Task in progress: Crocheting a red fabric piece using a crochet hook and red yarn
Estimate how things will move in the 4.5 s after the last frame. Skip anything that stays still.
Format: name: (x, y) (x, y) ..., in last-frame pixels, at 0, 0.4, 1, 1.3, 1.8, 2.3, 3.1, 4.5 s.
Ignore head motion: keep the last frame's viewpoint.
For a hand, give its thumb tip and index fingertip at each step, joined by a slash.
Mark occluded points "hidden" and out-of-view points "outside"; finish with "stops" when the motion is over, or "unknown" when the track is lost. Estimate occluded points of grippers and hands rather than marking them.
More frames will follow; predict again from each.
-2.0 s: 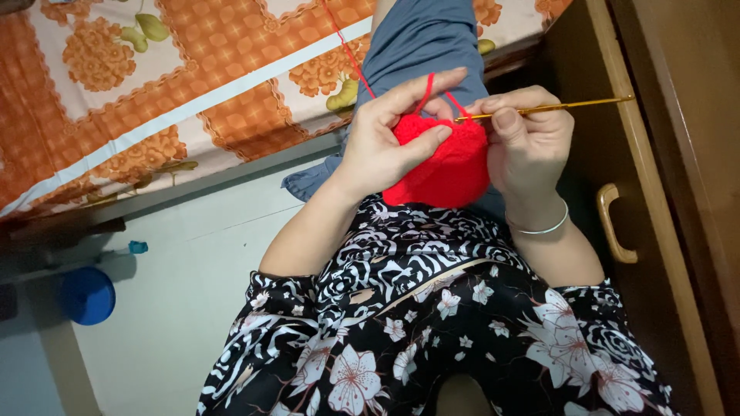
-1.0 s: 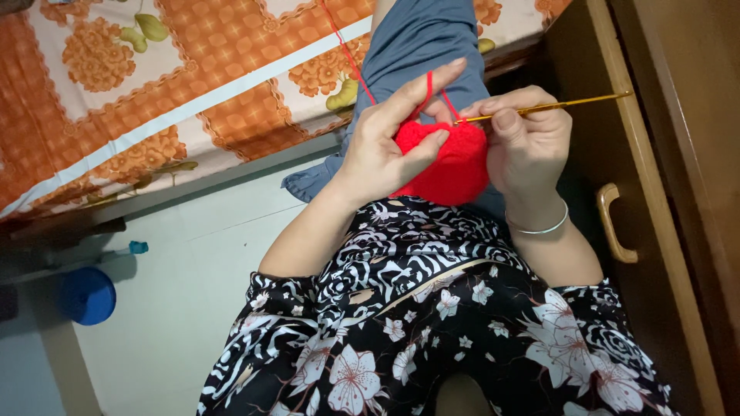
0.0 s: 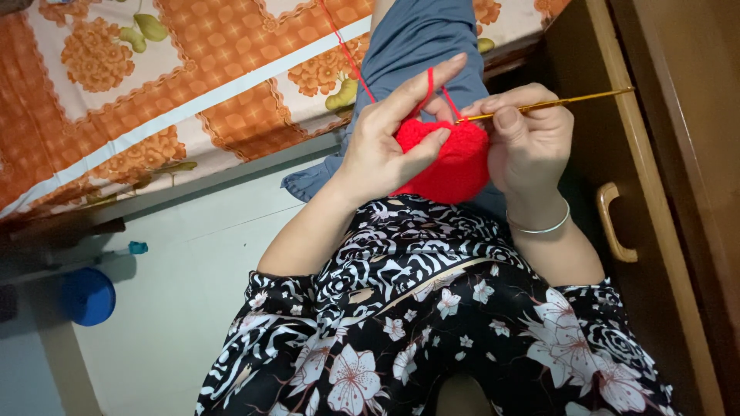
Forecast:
red crocheted piece with yarn: (444, 162) (440, 163) (451, 136) (461, 135) (472, 152) (471, 128) (467, 135) (444, 150)
gold crochet hook: (545, 105) (544, 103) (548, 130) (552, 98) (535, 90) (542, 94) (538, 102) (548, 141)
left hand: (440, 138)/(455, 65) (432, 134)/(449, 62) (451, 136)/(442, 80) (481, 173)/(477, 96) (489, 176)/(486, 105) (502, 176)/(531, 147) (508, 174)/(538, 139) (445, 121)/(423, 37)
right hand: (501, 114)/(496, 111) (503, 115)/(497, 112) (481, 123)/(487, 106) (523, 96)/(510, 88) (530, 92)/(508, 90) (533, 92)/(512, 82) (495, 99)/(503, 78) (506, 126)/(504, 108)

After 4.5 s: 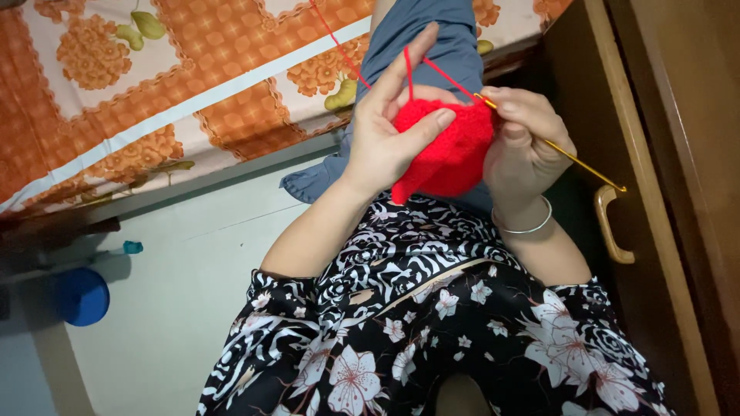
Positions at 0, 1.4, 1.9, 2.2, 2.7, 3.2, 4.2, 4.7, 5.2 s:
red crocheted piece with yarn: (446, 150) (440, 150) (442, 142) (444, 154) (441, 159) (440, 157) (479, 138) (452, 149) (446, 151)
gold crochet hook: (550, 143) (572, 104) (550, 150) (527, 175) (554, 168) (558, 163) (534, 107) (533, 103) (540, 129)
left hand: (448, 122)/(428, 38) (443, 127)/(444, 36) (449, 119)/(433, 43) (458, 124)/(427, 40) (450, 124)/(451, 51) (449, 125)/(456, 56) (480, 124)/(494, 115) (466, 116)/(462, 60) (459, 125)/(448, 43)
right hand: (510, 127)/(507, 110) (500, 113)/(500, 109) (472, 118)/(475, 109) (476, 124)/(475, 111) (496, 137)/(494, 136) (513, 147)/(502, 132) (511, 98)/(491, 88) (520, 102)/(498, 91) (491, 123)/(487, 107)

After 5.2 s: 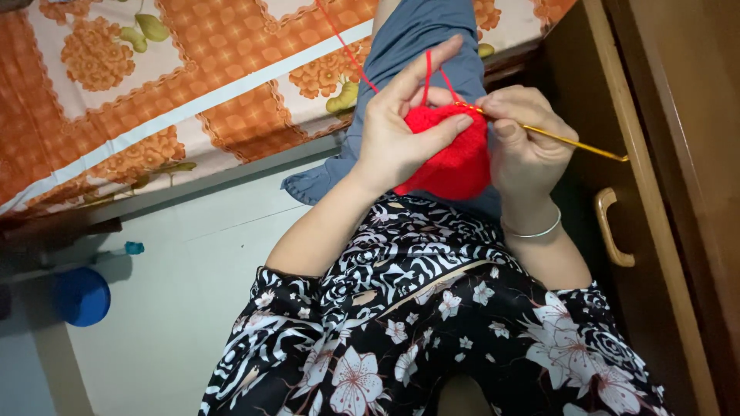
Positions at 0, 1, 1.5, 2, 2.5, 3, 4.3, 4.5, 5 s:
gold crochet hook: (541, 132) (533, 108) (517, 109) (522, 111) (496, 148) (517, 117) (542, 108) (537, 110) (550, 97)
left hand: (461, 127)/(450, 47) (457, 131)/(468, 57) (445, 106)/(454, 55) (447, 112)/(455, 74) (440, 104)/(450, 81) (447, 115)/(453, 68) (443, 145)/(455, 83) (449, 140)/(458, 76) (445, 138)/(453, 76)
right hand: (492, 125)/(488, 110) (502, 109)/(483, 109) (470, 128)/(476, 121) (474, 120)/(480, 109) (473, 117)/(488, 88) (478, 117)/(474, 108) (513, 109)/(508, 108) (507, 114)/(503, 111) (513, 107)/(511, 108)

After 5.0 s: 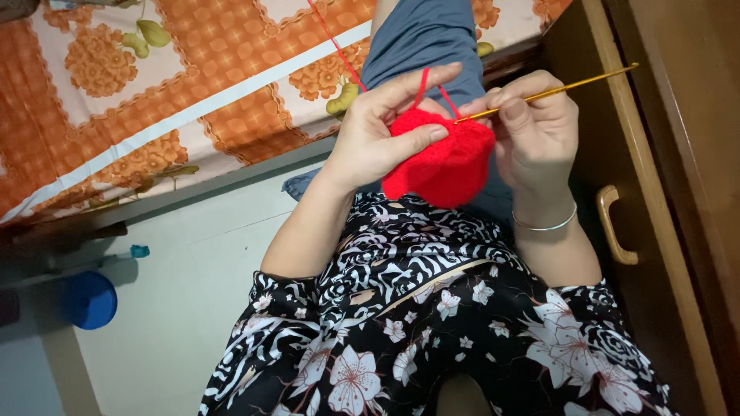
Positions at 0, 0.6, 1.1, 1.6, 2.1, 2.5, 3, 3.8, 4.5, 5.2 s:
red crocheted piece with yarn: (443, 161) (441, 157) (446, 154) (447, 147) (442, 154) (447, 150) (455, 151) (449, 152) stops
gold crochet hook: (546, 94) (554, 103) (537, 146) (555, 106) (550, 96) (560, 114) (524, 157) (556, 110) (527, 146) (543, 133)
left hand: (442, 136)/(448, 74) (439, 135)/(447, 77) (442, 120)/(453, 69) (441, 122)/(444, 64) (441, 126)/(446, 63) (443, 121)/(449, 66) (466, 126)/(450, 57) (443, 120)/(453, 74) (449, 119)/(456, 70) (450, 126)/(458, 73)
right hand: (508, 105)/(507, 106) (503, 112)/(502, 110) (472, 126)/(480, 115) (511, 104)/(506, 101) (507, 105)/(501, 103) (499, 109)/(499, 102) (484, 120)/(483, 106) (525, 119)/(511, 110) (502, 119)/(507, 108) (503, 124)/(502, 107)

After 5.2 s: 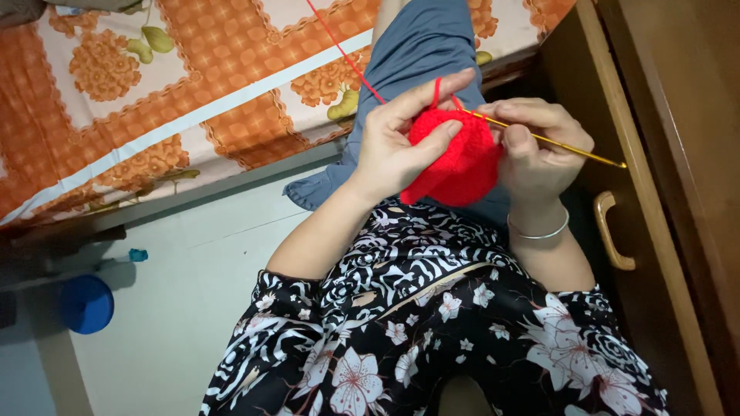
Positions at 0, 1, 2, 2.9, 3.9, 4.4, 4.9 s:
red crocheted piece with yarn: (453, 159) (448, 144) (439, 167) (453, 159) (464, 153) (480, 157) (477, 159)
gold crochet hook: (546, 140) (516, 113) (552, 147) (530, 106) (517, 93) (478, 82) (489, 87)
left hand: (453, 131)/(462, 80) (460, 117)/(459, 87) (446, 140)/(458, 113) (463, 129)/(476, 103) (430, 113)/(436, 102) (422, 109)/(425, 101) (434, 116)/(437, 108)
right hand: (506, 130)/(505, 114) (506, 103)/(495, 86) (515, 136)/(501, 135) (516, 105)/(503, 100) (473, 122)/(473, 109) (495, 149)/(490, 117) (490, 137)/(489, 124)

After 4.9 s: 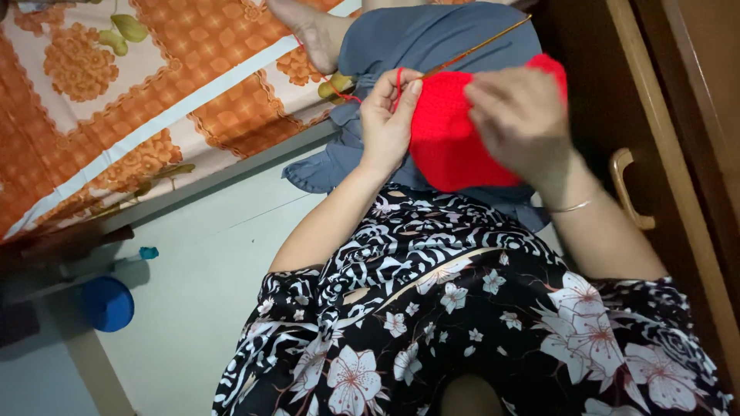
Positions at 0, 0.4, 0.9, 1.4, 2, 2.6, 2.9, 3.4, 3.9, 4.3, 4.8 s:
red crocheted piece with yarn: (467, 129) (467, 118) (467, 121) (468, 121) (463, 134) (449, 144) (443, 143) (436, 147) (441, 149) stops
gold crochet hook: (472, 49) (452, 45) (452, 49) (457, 61) (513, 85) (534, 87) (529, 83) (534, 88) (538, 82) (541, 80) (523, 73)
left hand: (416, 89)/(419, 79) (404, 76)/(408, 72) (402, 77)/(404, 70) (406, 82)/(408, 76) (439, 85)/(444, 77) (426, 98)/(457, 77) (420, 127)/(445, 92) (430, 123)/(444, 86) (428, 118)/(445, 89) (429, 119)/(446, 85) (429, 119)/(451, 81)
right hand: (475, 104)/(471, 90) (432, 130)/(436, 87) (434, 141)/(428, 111) (434, 153)/(434, 113) (469, 111)/(477, 63) (493, 91)/(502, 84) (488, 91)/(499, 88) (503, 84)/(512, 81) (501, 88)/(509, 84) (498, 89)/(511, 85) (502, 81)/(504, 77)

